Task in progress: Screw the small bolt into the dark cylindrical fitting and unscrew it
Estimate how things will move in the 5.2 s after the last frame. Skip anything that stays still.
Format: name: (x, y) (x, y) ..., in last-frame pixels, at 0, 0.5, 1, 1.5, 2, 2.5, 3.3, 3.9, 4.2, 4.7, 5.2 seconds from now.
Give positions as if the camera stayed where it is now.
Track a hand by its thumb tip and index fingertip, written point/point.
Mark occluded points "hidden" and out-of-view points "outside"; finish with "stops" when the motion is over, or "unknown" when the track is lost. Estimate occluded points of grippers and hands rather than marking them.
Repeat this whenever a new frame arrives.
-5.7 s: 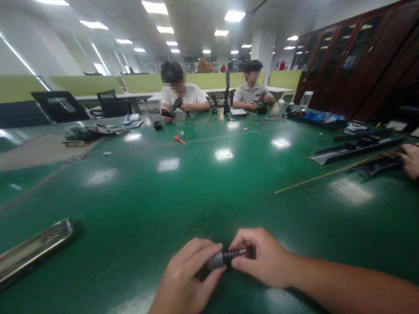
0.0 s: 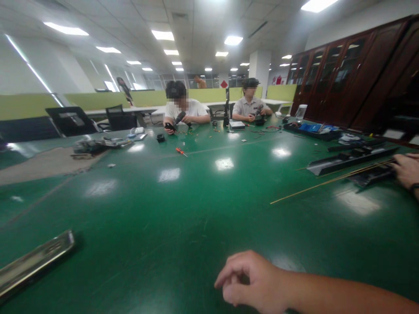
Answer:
dark cylindrical fitting: hidden hidden (153, 251) (214, 269) (217, 273) (217, 275) (215, 275) (212, 273) (212, 273) (210, 271) (209, 270)
small metal bolt: hidden hidden hidden (231, 269) (241, 264) (242, 266) (240, 264) (238, 263) (238, 262) (236, 260) (234, 258)
right hand: (222, 302)/(214, 293) (222, 302)/(214, 293) (225, 280)/(217, 258) (236, 289)/(222, 262) (232, 285)/(224, 278) (227, 279)/(226, 277) (227, 278)/(226, 276) (228, 276)/(226, 273) (227, 275)/(226, 273) (227, 273)/(226, 270) (228, 270)/(226, 268)

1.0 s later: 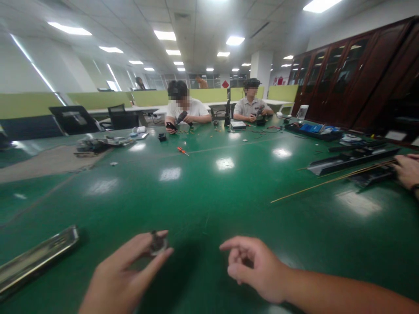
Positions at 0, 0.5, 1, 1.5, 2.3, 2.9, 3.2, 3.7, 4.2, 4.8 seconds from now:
dark cylindrical fitting: (156, 246) (215, 265) (218, 269) (218, 270) (216, 270) (213, 269) (213, 269) (211, 267) (210, 265) (209, 264)
small metal bolt: hidden (232, 265) (241, 261) (242, 262) (240, 261) (238, 259) (238, 259) (237, 256) (235, 255) (234, 253)
left hand: (169, 254)/(165, 239) (213, 272)/(223, 251) (219, 271)/(224, 257) (221, 275)/(226, 258) (219, 272)/(223, 256) (215, 271)/(220, 257) (215, 271)/(219, 255) (213, 270)/(218, 254) (213, 269)/(217, 253) (212, 267)/(215, 251)
right hand: (225, 275)/(218, 254) (237, 284)/(223, 258) (232, 281)/(225, 273) (227, 274)/(227, 273) (228, 273)/(227, 272) (228, 272)/(227, 269) (228, 271)/(226, 269) (228, 269)/(226, 267) (228, 266)/(227, 264) (230, 264)/(228, 261)

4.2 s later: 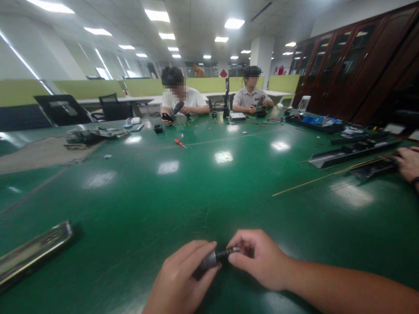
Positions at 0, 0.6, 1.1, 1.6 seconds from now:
dark cylindrical fitting: (210, 260) (209, 259) (207, 257) (204, 253)
left hand: (214, 264)/(218, 248) (212, 262)/(216, 246) (209, 261)/(213, 246) (205, 256)/(210, 242)

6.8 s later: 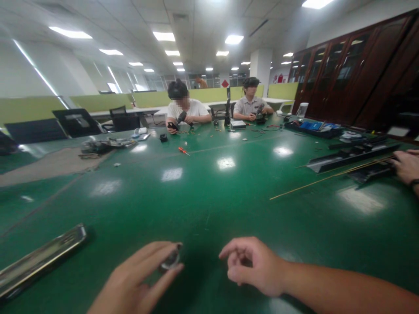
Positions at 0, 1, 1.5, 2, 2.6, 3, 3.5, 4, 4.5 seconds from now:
dark cylindrical fitting: (170, 259) (219, 268) (220, 261) (220, 263) (222, 261) (223, 263) (220, 265) (217, 265) (216, 266)
left hand: (191, 275)/(197, 256) (221, 269)/(231, 258) (221, 264)/(224, 254) (222, 265)/(223, 259) (226, 263)/(227, 259) (223, 267)/(225, 259) (223, 267)/(224, 259) (222, 269)/(222, 260) (219, 269)/(219, 261)
right hand: (225, 278)/(219, 261) (229, 280)/(229, 273) (226, 265)/(231, 267) (228, 263)/(230, 267) (235, 253)/(233, 263) (230, 265)/(233, 265) stops

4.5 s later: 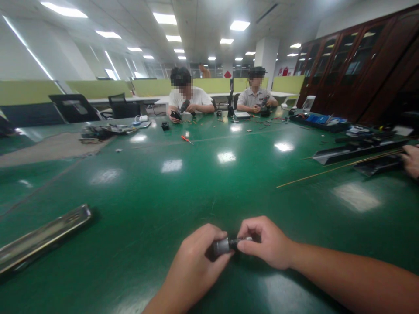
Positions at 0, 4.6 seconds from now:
dark cylindrical fitting: (222, 246) (164, 235)
left hand: (226, 249)/(226, 241) (192, 238)/(190, 225)
right hand: (237, 247)/(241, 247) (235, 258)/(224, 231)

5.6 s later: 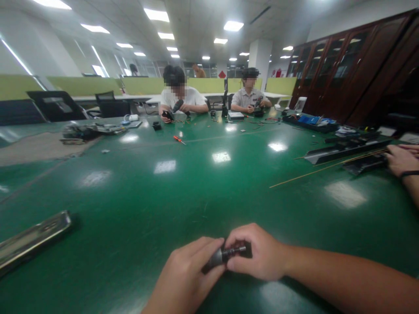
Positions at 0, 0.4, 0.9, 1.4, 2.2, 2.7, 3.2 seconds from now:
dark cylindrical fitting: (217, 257) (217, 255) (216, 255) (214, 254) (212, 253) (208, 251) (206, 249)
small metal bolt: (242, 248) (242, 247) (242, 246) (239, 245) (238, 243) (235, 242) (233, 240)
left hand: (223, 262)/(228, 246) (224, 262)/(227, 246) (222, 260)/(227, 247) (220, 258)/(224, 242) (216, 255)/(220, 240) (212, 252)/(217, 238) (211, 251)/(216, 237)
right hand: (228, 269)/(227, 260) (226, 261)/(227, 259) (227, 259)/(228, 258) (227, 258)/(228, 257) (227, 256)/(227, 254) (227, 252)/(228, 253) (229, 249)/(229, 249)

